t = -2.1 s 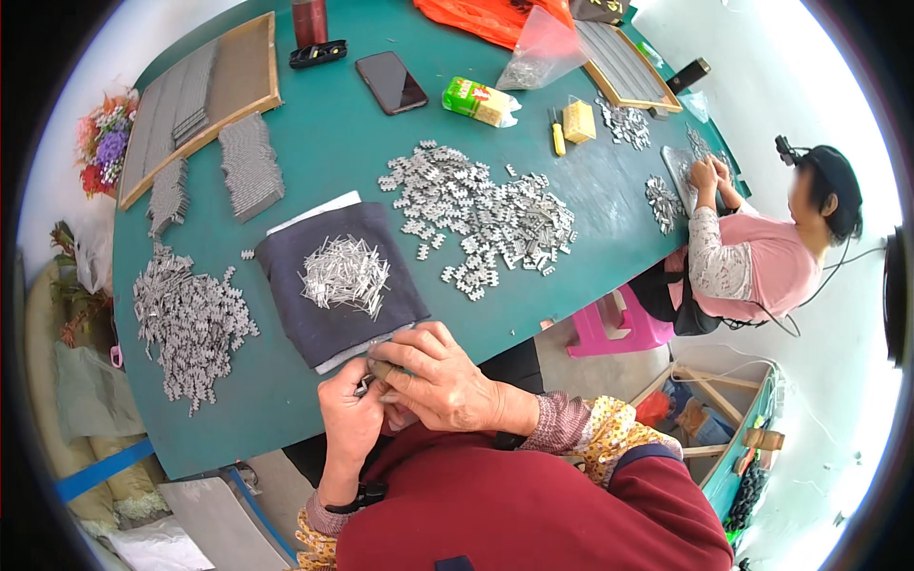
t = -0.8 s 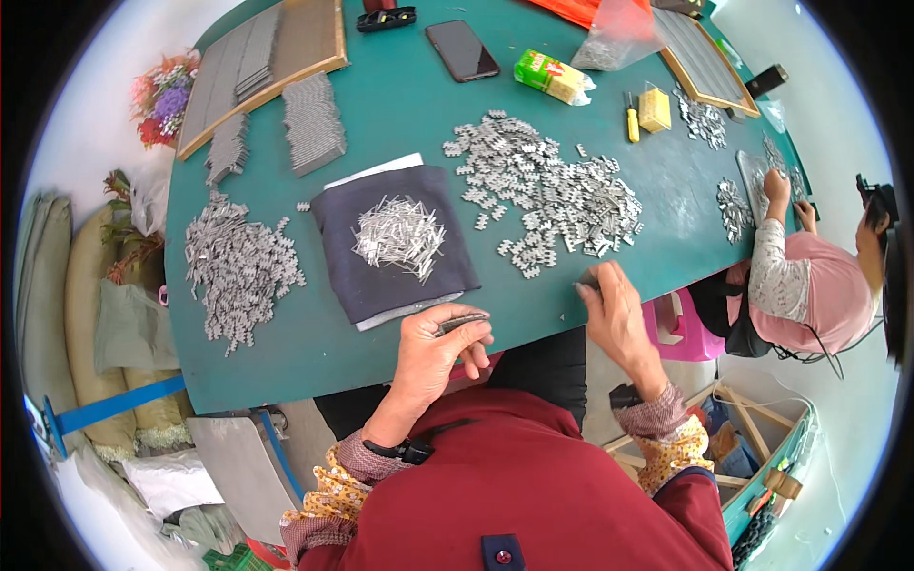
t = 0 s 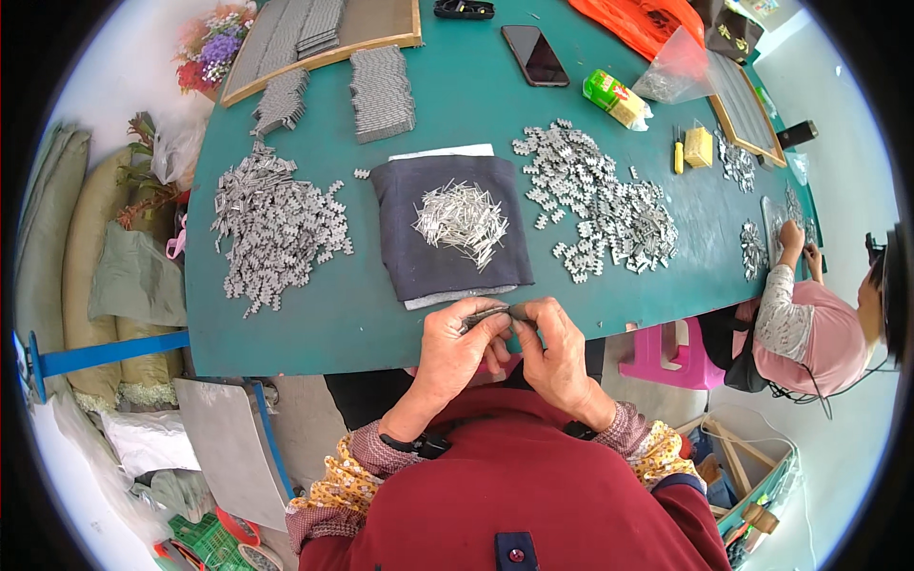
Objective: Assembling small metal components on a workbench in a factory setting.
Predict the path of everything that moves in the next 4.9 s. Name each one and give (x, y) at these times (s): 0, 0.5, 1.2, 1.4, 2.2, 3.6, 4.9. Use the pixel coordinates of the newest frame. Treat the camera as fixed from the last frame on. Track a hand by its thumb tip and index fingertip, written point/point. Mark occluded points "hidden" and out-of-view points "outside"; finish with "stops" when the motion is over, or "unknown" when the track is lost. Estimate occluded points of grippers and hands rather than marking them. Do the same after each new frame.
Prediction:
metal link watch band: (487, 313) (438, 305) (428, 302) (424, 304) (430, 306) (443, 302) (394, 144)
left hand: (502, 316)/(506, 310) (454, 305)/(459, 302) (440, 303)/(443, 297) (436, 304)/(438, 298) (444, 306)/(444, 301) (457, 307)/(456, 300) (364, 156)/(351, 159)
right hand: (522, 322)/(522, 312) (494, 259)/(479, 250) (483, 289)/(462, 274) (476, 272)/(464, 258) (448, 286)/(449, 280) (477, 287)/(473, 277) (434, 132)/(435, 120)

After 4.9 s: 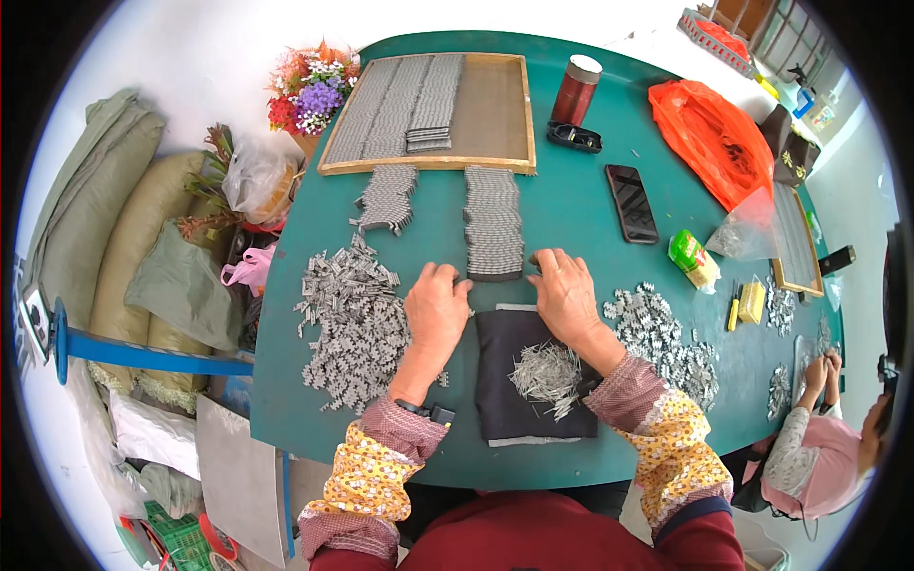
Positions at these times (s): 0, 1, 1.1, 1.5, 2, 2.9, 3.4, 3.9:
left hand: (463, 282)/(450, 281) (427, 478)/(423, 477) (434, 483)/(432, 481) (457, 487)/(456, 486) (454, 487)/(453, 482) (444, 472)/(441, 458) (436, 487)/(437, 486) (368, 394)/(361, 392)
right hand: (534, 275)/(538, 266) (504, 508)/(499, 499) (504, 512)/(500, 506) (495, 484)/(498, 472) (479, 485)/(489, 495) (476, 454)/(478, 452) (494, 473)/(490, 459) (502, 504)/(501, 485)

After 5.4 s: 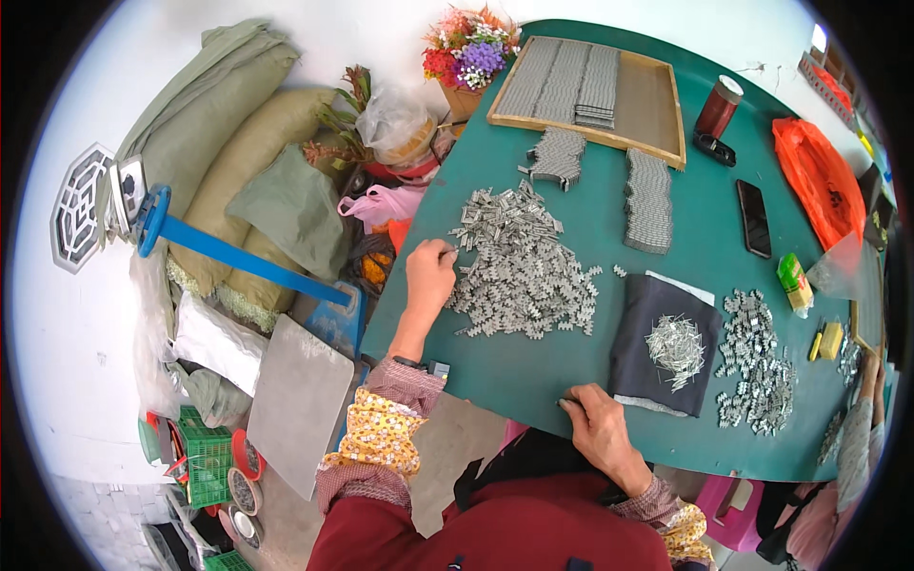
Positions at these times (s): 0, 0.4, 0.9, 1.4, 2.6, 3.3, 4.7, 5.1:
short metal link strip: hidden (495, 333) (535, 377) (533, 391) (577, 398) (598, 398) (609, 402) (602, 396)
small metal link: hidden hidden (563, 390) (566, 392) (590, 400) hidden hidden hidden
left hand: (452, 253)/(450, 251) (491, 339)/(500, 330) (530, 381)/(537, 375) (531, 392)/(536, 387) (579, 403)/(583, 399) (596, 400)/(602, 399) stops
right hand: (569, 402)/(573, 398) (568, 391)/(571, 382) (589, 400)/(586, 391) (578, 396)/(575, 387) (594, 406)/(600, 401) (670, 382)/(666, 370) (622, 399)/(623, 394) (618, 412)/(618, 387)

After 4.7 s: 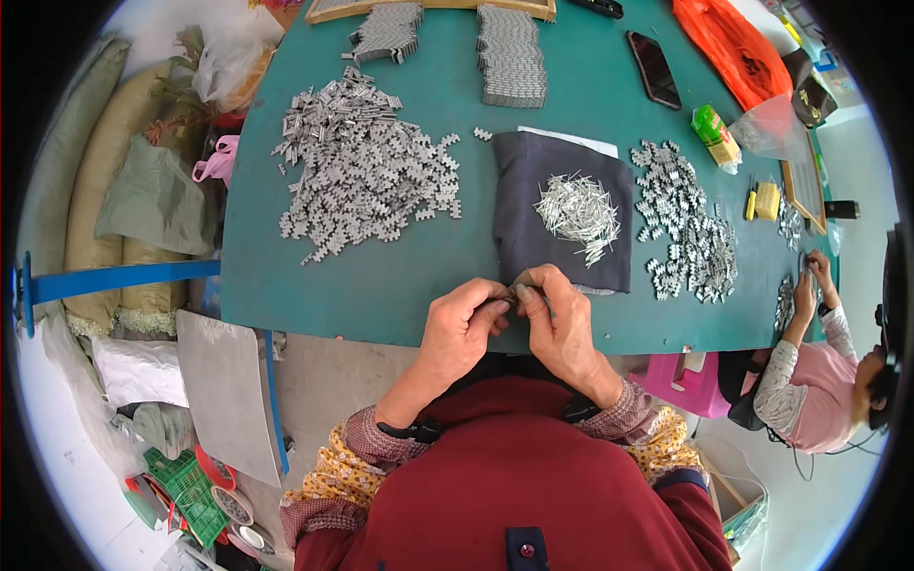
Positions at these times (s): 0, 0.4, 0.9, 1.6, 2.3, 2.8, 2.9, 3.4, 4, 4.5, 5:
short metal link strip: (510, 298) (499, 293) (435, 295) (404, 290) (403, 291) (418, 288) (419, 291) (409, 291) (397, 287) (399, 289) (412, 292)
small metal link: hidden hidden hidden hidden (429, 235) (429, 235) (429, 235) (429, 235) (444, 250) (438, 257) hidden
left hand: (502, 301)/(506, 298) (501, 298)/(504, 293) (439, 298)/(443, 296) (405, 295)/(410, 292) (408, 294)/(410, 292) (418, 295)/(420, 289) (417, 295)/(420, 289) (412, 295)/(418, 290) (408, 291)/(410, 284) (410, 293)/(411, 287) (419, 293)/(422, 291)
right hand: (524, 291)/(525, 285) (524, 308)/(514, 279) (465, 321)/(444, 285) (440, 232)/(445, 229) (430, 267)/(440, 255) (439, 290)/(437, 278) (439, 292)/(438, 280) (437, 287)/(426, 274) (464, 261)/(450, 253) (440, 263)/(445, 248) (440, 292)/(430, 279)

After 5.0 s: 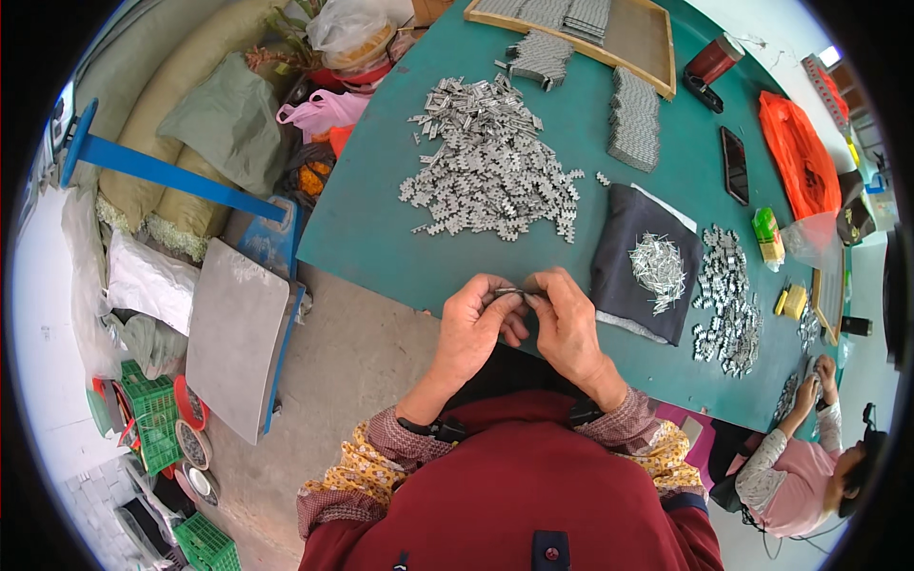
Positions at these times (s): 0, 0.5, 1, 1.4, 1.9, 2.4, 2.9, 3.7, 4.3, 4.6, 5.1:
short metal link strip: (508, 291) (488, 281) (482, 280) (506, 292) (549, 307) (570, 309) (567, 312) (596, 315) (613, 316) (612, 317) (616, 337)
left hand: (514, 295)/(515, 294) (494, 286)/(501, 283) (490, 283)/(497, 281) (513, 297)/(516, 293) (558, 314)/(563, 302) (579, 315)/(582, 315) (577, 318)/(579, 318) (603, 321)/(606, 320) (618, 323)/(621, 322) (617, 324)/(618, 322) (620, 340)/(623, 340)
right hand: (534, 299)/(533, 284) (522, 269)/(517, 256) (532, 269)/(534, 262) (536, 300)/(536, 291) (572, 314)/(577, 307) (652, 323)/(658, 310) (635, 319)/(639, 302) (645, 305)/(646, 298) (641, 310)/(635, 310) (638, 311)/(632, 311) (627, 360)/(636, 339)

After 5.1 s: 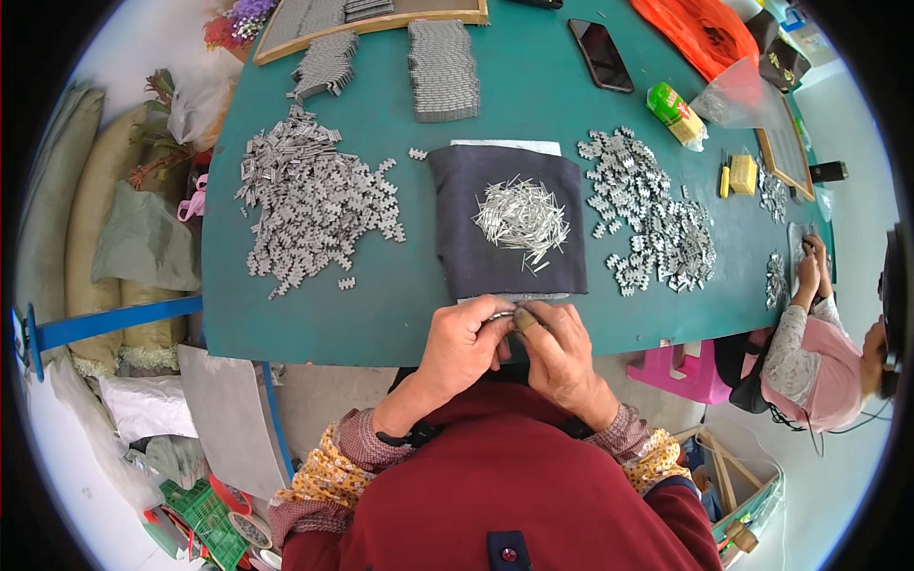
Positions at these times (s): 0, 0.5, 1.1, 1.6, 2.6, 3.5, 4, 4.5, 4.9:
left hand: (509, 316)/(514, 313) (506, 316)/(509, 317) (502, 314)/(507, 312) (502, 315)/(508, 314) (509, 330)/(513, 334) (507, 333)/(507, 339) (513, 334)/(515, 342) (519, 326)/(520, 329) (522, 312)/(524, 308)
right hand: (529, 333)/(521, 311) (528, 268)/(531, 257) (509, 300)/(516, 292) (512, 301)/(517, 294) (551, 274)/(536, 261) (520, 324)/(514, 312) (511, 362)/(513, 321) (621, 266)/(609, 250) (596, 275)/(602, 266)

